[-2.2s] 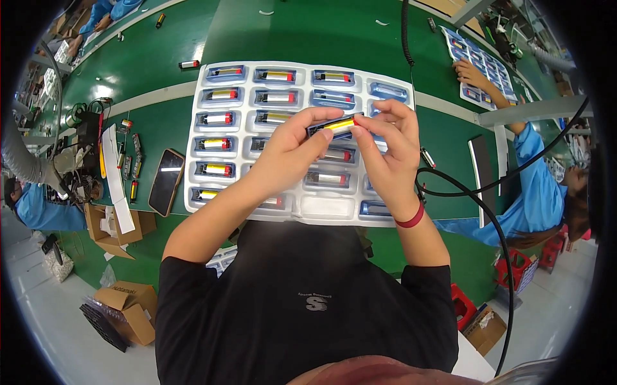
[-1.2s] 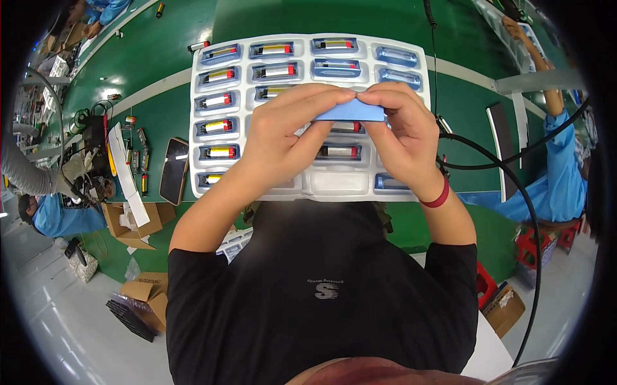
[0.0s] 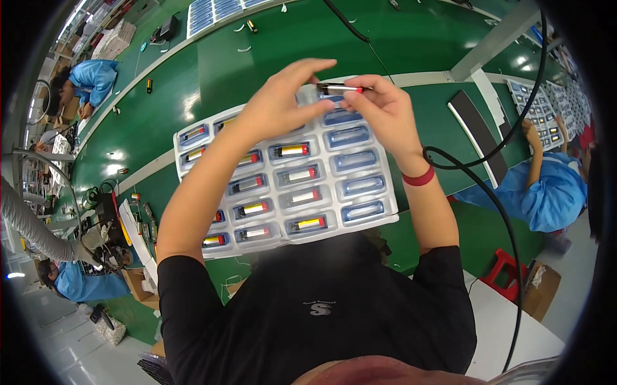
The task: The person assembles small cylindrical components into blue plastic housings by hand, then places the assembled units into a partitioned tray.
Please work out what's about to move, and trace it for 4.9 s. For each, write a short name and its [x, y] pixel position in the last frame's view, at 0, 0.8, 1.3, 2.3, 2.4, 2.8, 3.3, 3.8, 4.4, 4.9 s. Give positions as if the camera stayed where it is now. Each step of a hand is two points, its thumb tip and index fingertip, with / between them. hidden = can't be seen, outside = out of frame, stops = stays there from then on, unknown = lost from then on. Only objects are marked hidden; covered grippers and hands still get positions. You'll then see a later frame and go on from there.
blue plastic housing: [333, 98] [319, 113] [295, 127] [312, 143] [311, 144] [316, 139] [325, 147] [305, 126] [342, 96] [336, 91]
red-capped cylindrical battery: [340, 89] [337, 94] [325, 117] [318, 142] [317, 143] [317, 138] hidden hidden [340, 96] [334, 91]
left hand: [330, 98]/[331, 76] [299, 92]/[314, 91] [314, 132]/[315, 113] [282, 118]/[319, 128] [284, 119]/[320, 129] [309, 142]/[322, 131] [302, 163]/[309, 138] [278, 150]/[280, 125] [143, 234]/[135, 231] [139, 217]/[132, 208]
right hand: [349, 96]/[345, 80] [359, 96]/[351, 86] [347, 116]/[338, 107] [335, 147]/[333, 131] [334, 149]/[331, 132] [329, 144]/[325, 125] [344, 147]/[325, 132] [323, 126]/[313, 107] [355, 92]/[355, 84] [345, 80]/[343, 68]

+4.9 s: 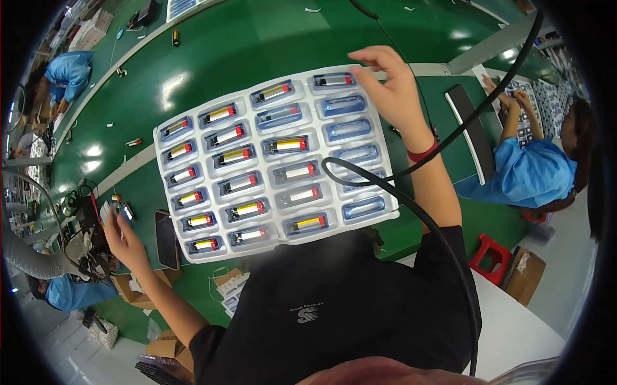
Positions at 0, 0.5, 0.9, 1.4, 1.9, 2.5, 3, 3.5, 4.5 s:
blue plastic housing: [342, 105] [342, 105] [324, 101] [306, 117] [314, 120] [306, 108] [317, 128] [317, 130] [323, 119]
red-capped cylindrical battery: [112, 208] [365, 90] [367, 97] [353, 118] [323, 117] [326, 120] [322, 128] [321, 129] hidden
left hand: [121, 217]/[112, 208] [331, 86]/[332, 74] [335, 104]/[331, 100] [289, 100]/[311, 99] [289, 110]/[313, 104] [307, 133]/[307, 115] [288, 114]/[316, 114] [294, 120]/[316, 117] [303, 136]/[313, 110]
right hand: [353, 71]/[351, 58] [386, 88]/[383, 80] [388, 100]/[383, 83] [351, 127]/[346, 107] [340, 118]/[335, 103] [344, 118]/[337, 107] [337, 135]/[334, 116] [334, 136]/[328, 118] [332, 123]/[329, 105]

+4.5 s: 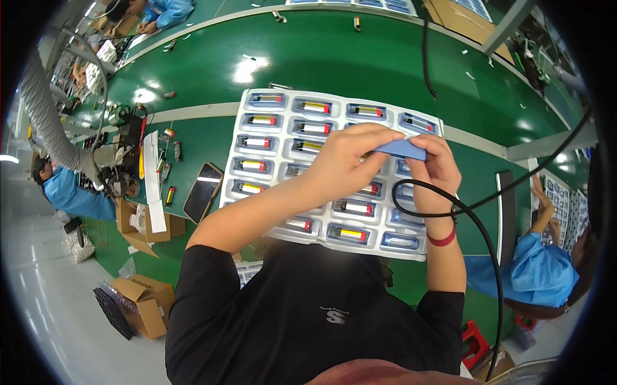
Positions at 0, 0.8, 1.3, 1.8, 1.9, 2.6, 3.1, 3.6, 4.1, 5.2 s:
blue plastic housing: [401, 149] [416, 146] stops
blue plastic housing: [404, 167] [404, 167] [404, 167] [402, 147] [398, 146] [403, 155] [400, 151] [416, 145] [412, 170] [412, 162]
red-capped cylindrical battery: hidden [294, 78] [441, 159] [456, 159] [442, 157] [413, 158] [413, 163] [413, 167] [413, 170] [413, 162]
red-capped cylindrical battery: [170, 94] [170, 94] [170, 94] [170, 94] [170, 94] [170, 94] [170, 94] [170, 94] hidden [396, 182]
left hand: [384, 155]/[400, 138] [290, 81]/[291, 74] [407, 156]/[411, 144] [403, 146]/[412, 146] [401, 134]/[414, 136] [398, 130]/[417, 147] [397, 162]/[410, 148] [395, 160]/[408, 147] [219, 75]/[224, 58] [429, 180]/[439, 172]
right hand: [408, 156]/[412, 140] [439, 145]/[441, 133] [449, 161]/[448, 152] [466, 168]/[464, 151] [455, 166]/[453, 150] [425, 167]/[426, 153] [418, 161]/[428, 135] [424, 156]/[426, 138] [428, 175]/[429, 166] [426, 199]/[432, 189]

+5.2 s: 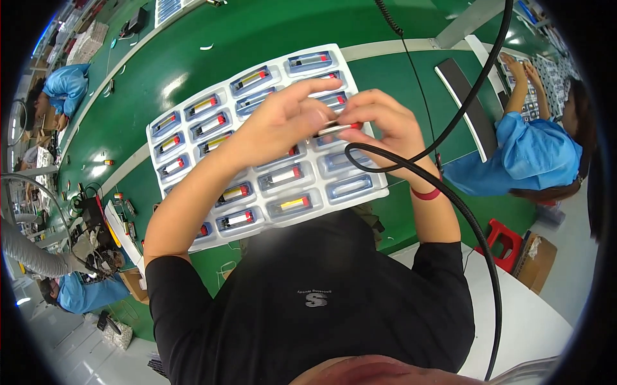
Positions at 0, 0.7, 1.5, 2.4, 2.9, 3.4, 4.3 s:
blue plastic housing: hidden [307, 116] [287, 126] [300, 134] [307, 126] [317, 116] [337, 129]
red-capped cylindrical battery: [339, 128] [349, 94] [310, 136] [308, 132] hidden hidden [338, 129]
red-capped cylindrical battery: [108, 162] [108, 162] [108, 162] [108, 162] [108, 162] [108, 162] [133, 135]
left hand: [327, 114]/[341, 98] [298, 112]/[311, 96] [289, 150]/[284, 136] [267, 129]/[297, 121] [283, 143]/[290, 115] [275, 145]/[279, 117] [133, 138]/[131, 129]
right hand: [346, 133]/[345, 121] [372, 94]/[365, 83] [320, 126]/[315, 119] [316, 134]/[310, 123] [316, 139]/[305, 117] [317, 125]/[304, 105] [361, 111]/[360, 104]

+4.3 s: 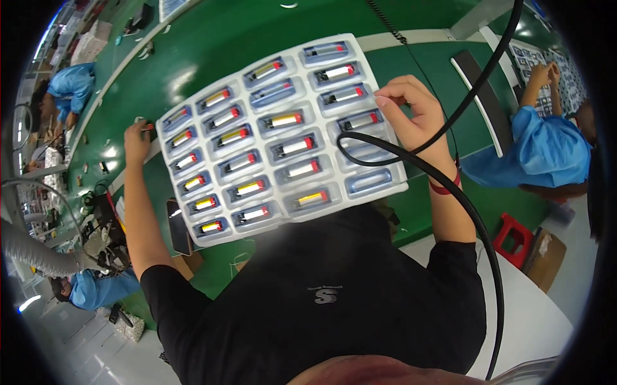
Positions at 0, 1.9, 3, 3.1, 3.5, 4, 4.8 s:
blue plastic housing: [364, 152] [364, 152] [315, 109] [312, 103] [348, 105] [335, 114] [362, 152]
red-capped cylindrical battery: [148, 127] [393, 114] [309, 105] [309, 102] hidden hidden [363, 152]
left hand: [147, 130]/[145, 121] [341, 146]/[352, 132] [281, 97]/[310, 92] [293, 106]/[311, 93] [307, 136]/[308, 107] [290, 154]/[291, 124] [141, 196]/[134, 191]
right hand: [381, 104]/[379, 97] [399, 121]/[398, 103] [326, 107]/[326, 91] [324, 104]/[324, 88] [350, 115]/[342, 89] [337, 122]/[327, 103] [392, 135]/[391, 125]

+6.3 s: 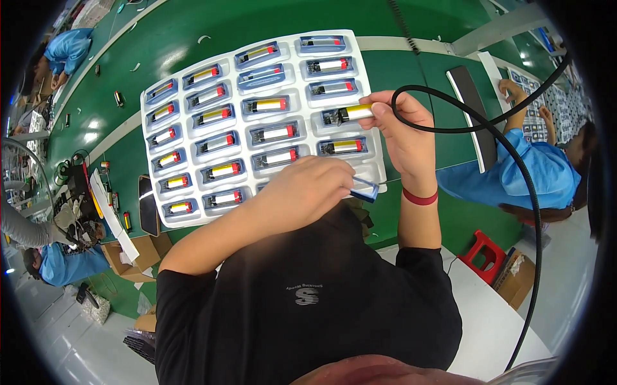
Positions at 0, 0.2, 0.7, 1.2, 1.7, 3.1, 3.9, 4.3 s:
blue plastic housing: [361, 190] [292, 151] [280, 173] [280, 171] [271, 103] [293, 116] [353, 167] [352, 179]
red-capped cylindrical battery: [349, 114] [333, 119] [315, 138] [316, 145] [329, 122] [301, 122] [336, 158] [353, 177]
left hand: [346, 194]/[346, 186] [269, 140]/[289, 129] [287, 169]/[282, 150] [283, 174]/[290, 152] [272, 125]/[268, 91] [281, 128]/[289, 104] [259, 171]/[265, 145] [169, 64]/[156, 78]
right hand: [375, 107]/[372, 98] [352, 108]/[346, 101] [323, 118]/[319, 114] [321, 132]/[320, 129] [340, 127]/[341, 113] [309, 122]/[302, 98] [370, 174]/[368, 160] [380, 163]/[382, 146]

